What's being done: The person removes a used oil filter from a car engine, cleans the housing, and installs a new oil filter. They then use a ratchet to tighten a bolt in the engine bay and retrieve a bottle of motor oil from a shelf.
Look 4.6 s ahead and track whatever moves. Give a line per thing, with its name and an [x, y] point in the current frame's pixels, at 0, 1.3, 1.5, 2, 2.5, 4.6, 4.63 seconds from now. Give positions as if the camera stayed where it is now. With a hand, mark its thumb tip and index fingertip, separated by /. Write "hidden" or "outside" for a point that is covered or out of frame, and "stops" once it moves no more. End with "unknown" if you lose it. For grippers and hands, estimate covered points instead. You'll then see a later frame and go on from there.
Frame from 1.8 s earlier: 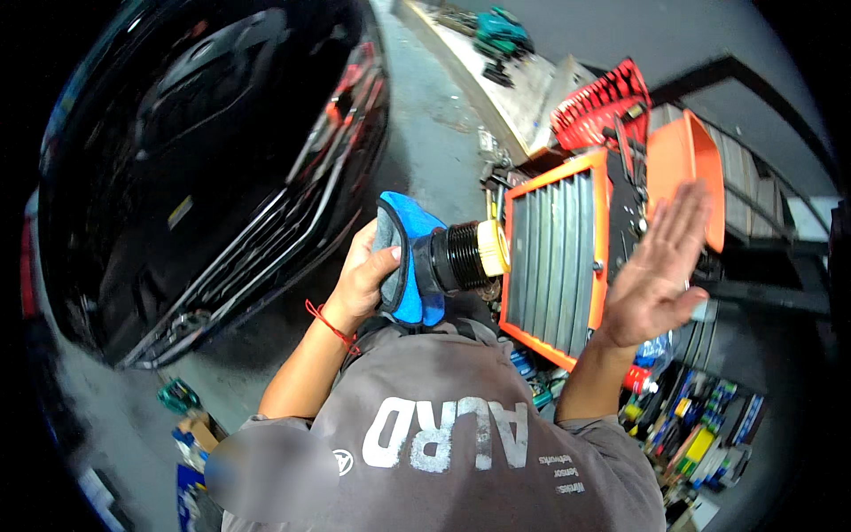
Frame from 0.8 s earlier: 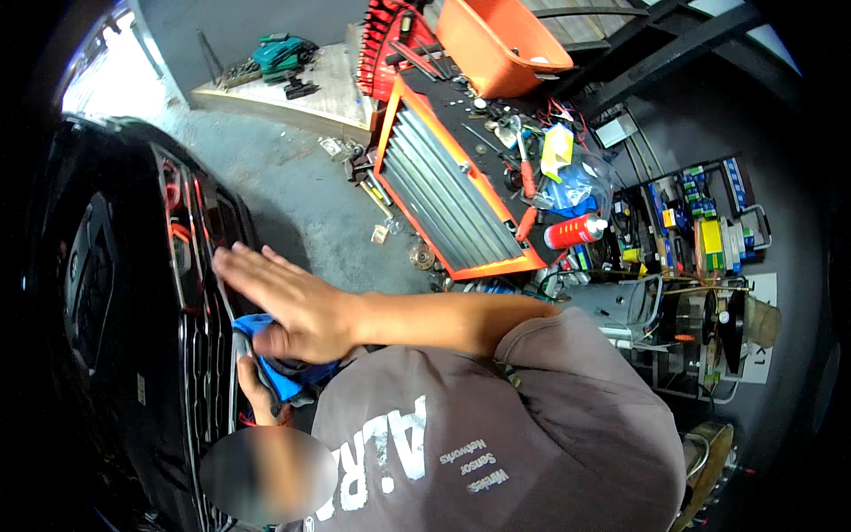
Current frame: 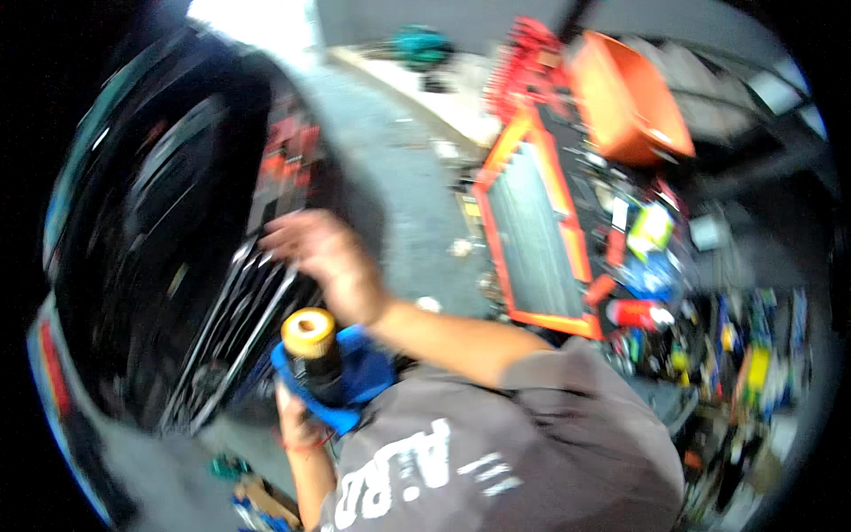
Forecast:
black oil filter housing with yellow filter: [315, 354] [141, 402] [133, 394] [121, 346] [123, 297] [123, 306] [124, 306]
blue and grey microfiber cloth: [348, 376] [150, 423] [141, 408] [128, 384] [124, 403] stops
left hand: [298, 395]/[302, 340] [145, 413]/[138, 402] [137, 400]/[129, 391] [123, 386]/[120, 383] [119, 396]/[116, 393] stops
right hand: [317, 242]/[287, 223] [168, 414]/[158, 392] [151, 395]/[147, 376] [122, 348]/[127, 339] [120, 298]/[124, 285] [122, 303]/[120, 299] [122, 301]/[120, 298]

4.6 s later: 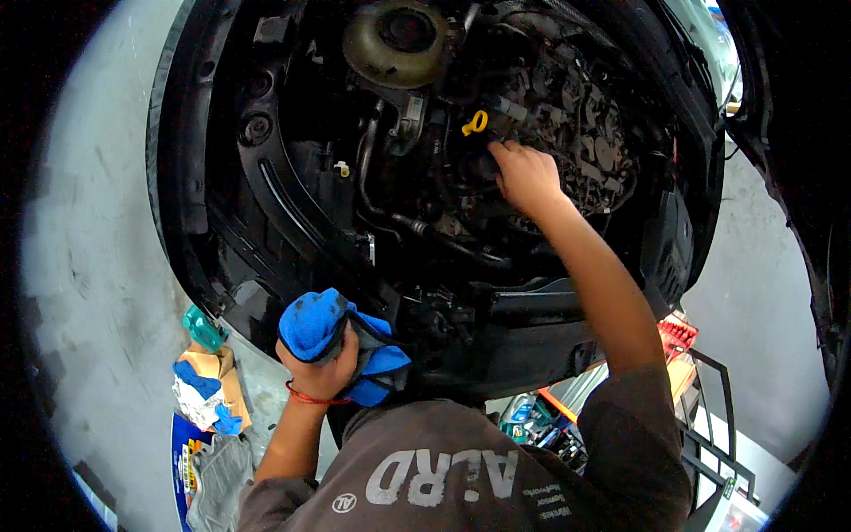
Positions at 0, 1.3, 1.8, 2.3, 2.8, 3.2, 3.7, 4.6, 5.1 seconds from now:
blue and grey microfiber cloth: [340, 340] [469, 328] [550, 417] [572, 420] [598, 413] [623, 430] [637, 425] stops
red-handled ratchet with socket: hidden hidden hidden hidden [650, 438] [645, 427] [640, 416] [645, 424] [657, 428]
left hand: [349, 326]/[332, 307] [508, 381]/[511, 363] [572, 432]/[571, 420] [577, 425]/[583, 423] [608, 436]/[606, 430] [628, 386]/[626, 384] [640, 380]/[632, 385] [625, 398]/[621, 395] [619, 418]/[634, 402]
right hand: [501, 169]/[495, 152] [505, 428]/[525, 400] [542, 420]/[529, 414] [576, 461]/[584, 447] [602, 430]/[606, 431] [643, 448]/[646, 448] [635, 411]/[636, 415] [653, 420]/[653, 421] [654, 426]/[660, 413]

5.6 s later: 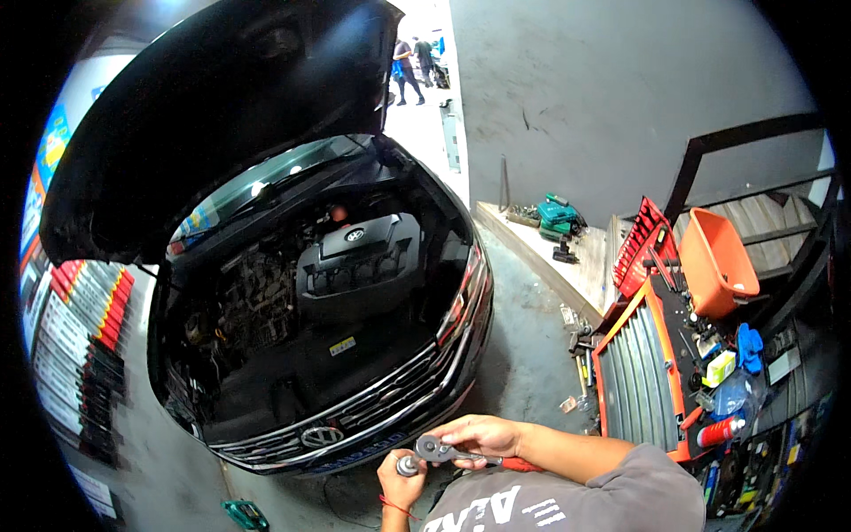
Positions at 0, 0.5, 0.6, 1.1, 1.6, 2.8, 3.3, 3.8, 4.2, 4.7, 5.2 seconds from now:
red-handled ratchet with socket: [459, 455] [473, 420] [487, 414] [515, 397] [480, 410] [247, 427] [228, 366] [218, 323] [233, 321] stops
left hand: [425, 461]/[413, 458] [448, 451]/[439, 449] [464, 454]/[455, 449] [488, 442]/[480, 434] [484, 461]/[468, 457] [282, 494]/[273, 486] [226, 446]/[221, 440] [194, 410]/[182, 396] [198, 414]/[186, 400] [197, 416]/[191, 407] [196, 415]/[192, 408]
right hand: [445, 439]/[420, 441] [474, 440]/[458, 417] [489, 428]/[482, 410] [518, 408]/[508, 398] [479, 429]/[473, 414] [257, 440]/[257, 432] [233, 375]/[233, 364] [216, 332]/[218, 321] [236, 325]/[234, 318] [232, 321]/[226, 317] [232, 314]/[226, 314]

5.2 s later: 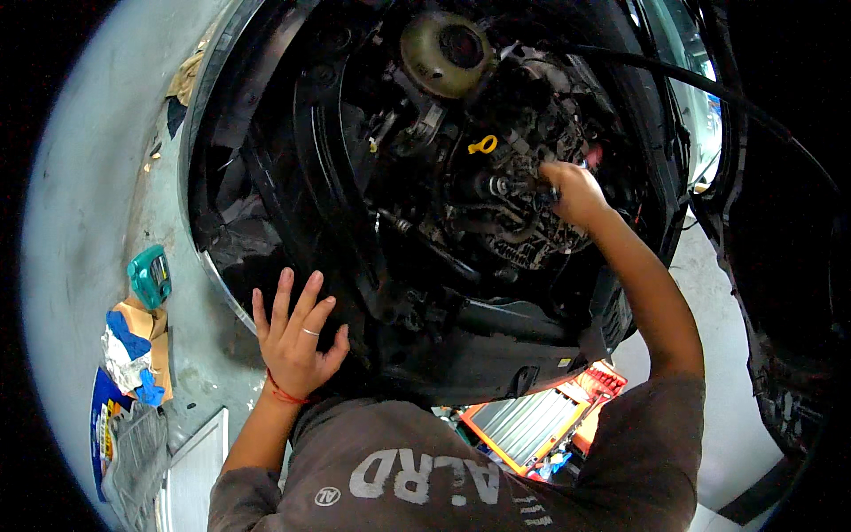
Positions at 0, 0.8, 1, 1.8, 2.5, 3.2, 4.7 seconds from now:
red-handled ratchet with socket: [549, 192] [558, 212] [558, 196] [571, 180] [567, 200] [551, 207] [563, 196]
right hand: [553, 192]/[547, 173] [537, 192]/[539, 172] [552, 204]/[548, 185] [539, 189]/[535, 173] [534, 198]/[531, 180] [531, 193]/[530, 180] [533, 183]/[536, 182]

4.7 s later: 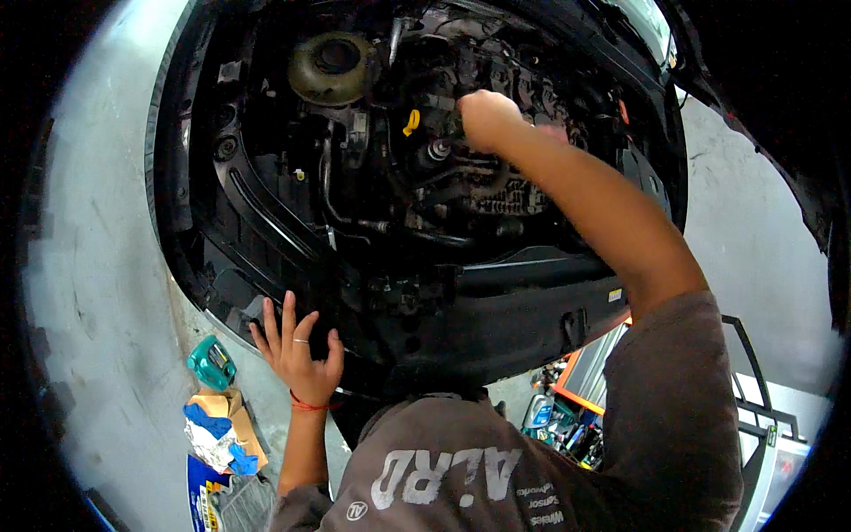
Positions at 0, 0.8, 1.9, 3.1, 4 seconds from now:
red-handled ratchet with socket: [512, 126] [490, 98] [499, 117] [473, 127] [489, 106]
left hand: [326, 328]/[315, 312] [325, 328]/[313, 314] [325, 334]/[315, 319] [326, 337]/[308, 312] [498, 115]/[484, 107]
right hand: [475, 130]/[480, 127] [471, 124]/[462, 119] [487, 146]/[465, 133] [472, 136]/[460, 108] [508, 112]/[487, 80]

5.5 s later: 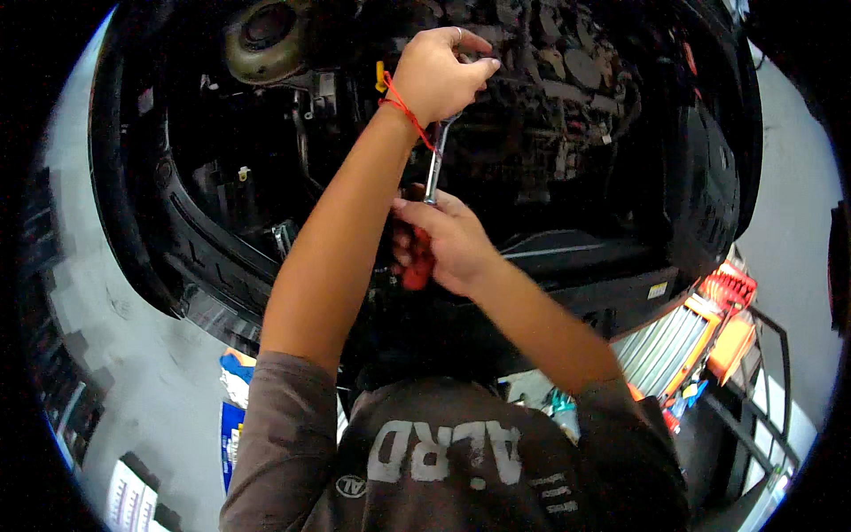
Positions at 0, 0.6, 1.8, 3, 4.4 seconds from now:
black oil filter housing with yellow filter: hidden hidden [370, 141] [370, 141] [384, 123]
red-handled ratchet with socket: [435, 173] [471, 150] [457, 105] [522, 96] [499, 61]
left hand: [493, 61]/[481, 50] [492, 56]/[491, 49] [447, 110]/[397, 68] [251, 323]/[216, 301] [238, 320]/[214, 305]
right hand: [401, 205]/[400, 208] [436, 194]/[428, 198] [512, 88]/[493, 68] [523, 103]/[507, 79] [498, 89]/[477, 70]

